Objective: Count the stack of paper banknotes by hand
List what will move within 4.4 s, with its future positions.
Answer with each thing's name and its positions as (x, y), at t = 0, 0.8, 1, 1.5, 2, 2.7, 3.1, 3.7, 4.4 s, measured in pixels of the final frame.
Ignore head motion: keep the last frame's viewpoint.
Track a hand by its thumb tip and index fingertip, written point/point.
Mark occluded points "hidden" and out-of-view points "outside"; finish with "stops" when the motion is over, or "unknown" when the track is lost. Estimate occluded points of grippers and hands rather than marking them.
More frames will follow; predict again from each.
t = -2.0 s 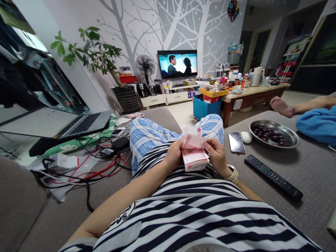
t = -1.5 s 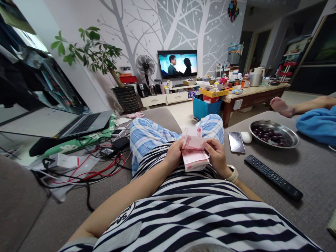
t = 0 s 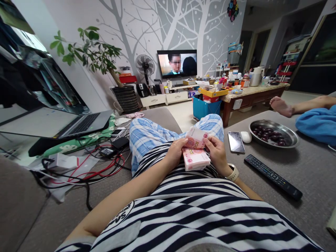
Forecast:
stack of paper banknotes: (196, 150) (196, 150) (195, 150) (194, 152) (193, 156) (194, 145) (199, 138) (191, 135) (188, 134)
left hand: (190, 139)/(191, 142) (187, 136)/(192, 140) (186, 133)/(193, 139) (184, 132)/(193, 139) (182, 131)/(193, 142) (181, 130)/(193, 139) (200, 146)/(195, 154) (192, 136)/(194, 139) (187, 133)/(191, 138)
right hand: (204, 138)/(206, 147) (204, 139)/(203, 142) (204, 140)/(203, 143) (204, 142)/(203, 146) (204, 145)/(200, 149) (200, 146)/(194, 137) (201, 138)/(200, 126) (187, 147)/(199, 126) (190, 142)/(188, 136)

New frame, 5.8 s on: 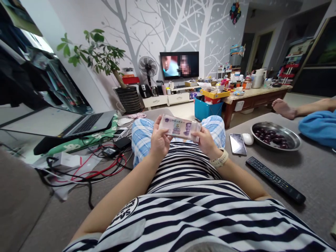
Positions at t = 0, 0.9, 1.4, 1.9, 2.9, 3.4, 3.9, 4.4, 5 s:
stack of paper banknotes: (180, 128) (186, 126) (178, 132) (177, 133) (173, 130) (177, 129) (174, 143) (179, 146) (176, 147)
left hand: (170, 130)/(164, 116) (173, 132)/(177, 129) (160, 136)/(177, 130) (171, 139)/(176, 133) (170, 138)/(176, 132) (168, 136)/(165, 126) (165, 144)/(159, 125) (169, 144)/(161, 123) (167, 141)/(161, 124)
right hand: (189, 134)/(189, 129) (179, 124)/(179, 113) (172, 132)/(175, 114) (172, 134)/(172, 120) unknown

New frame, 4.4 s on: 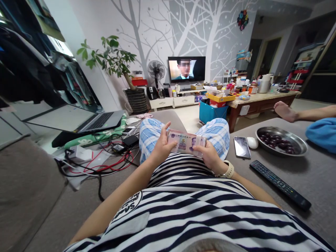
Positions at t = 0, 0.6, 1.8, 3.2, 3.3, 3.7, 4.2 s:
stack of paper banknotes: (186, 143) (184, 144) (179, 144) (191, 154) stops
left hand: (178, 141)/(170, 122) (176, 138)/(170, 123) (172, 141)/(168, 127) (184, 163)/(184, 162) (184, 163)/(184, 162) (183, 162)/(183, 161) (180, 155)/(188, 146)
right hand: (191, 147)/(190, 137) (190, 149)/(187, 139) (187, 161)/(185, 138) (192, 165)/(194, 155) (192, 164)/(193, 155) (190, 164)/(190, 153) (187, 146)/(186, 143)

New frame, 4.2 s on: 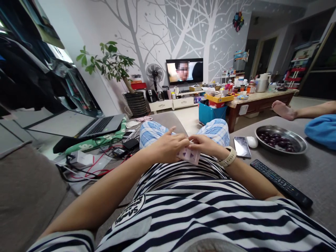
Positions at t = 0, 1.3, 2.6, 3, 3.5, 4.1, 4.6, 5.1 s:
stack of paper banknotes: (190, 154) (219, 144) (208, 140) (205, 139) (206, 139) (204, 137) (204, 138) (206, 141)
left hand: (180, 156)/(187, 147) (220, 143)/(219, 150) (207, 138)/(209, 140) (201, 136)/(206, 138) (204, 139)/(206, 140) (200, 136)/(206, 137) (200, 136)/(205, 137) (204, 140)/(205, 138)
right hand: (187, 148)/(186, 145) (224, 137)/(220, 137) (218, 133)/(208, 135) (215, 135)/(210, 136) (213, 136)/(217, 144) (213, 139)/(211, 143) (214, 139)/(212, 147) (214, 137)/(216, 141)

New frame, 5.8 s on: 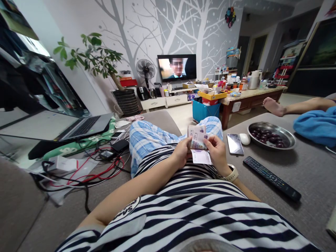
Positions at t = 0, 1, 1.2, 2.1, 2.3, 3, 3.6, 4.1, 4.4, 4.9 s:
right hand: (204, 139)/(207, 144) (203, 142)/(203, 145) (204, 142)/(203, 146) (204, 140)/(206, 145) (204, 141)/(205, 145) (203, 142)/(203, 144) (205, 141)/(204, 150) (194, 148)/(202, 131) (190, 152)/(200, 132) (203, 140)/(206, 145)

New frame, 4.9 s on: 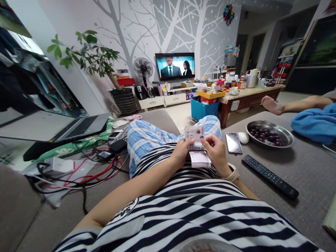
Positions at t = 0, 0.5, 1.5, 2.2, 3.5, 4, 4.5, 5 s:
left hand: (196, 139)/(197, 138) (196, 139)/(198, 139) (190, 135)/(195, 136) (193, 138)/(197, 138) (190, 135)/(195, 136) (191, 136)/(195, 136) (191, 136)/(195, 137) (195, 139)/(196, 138)

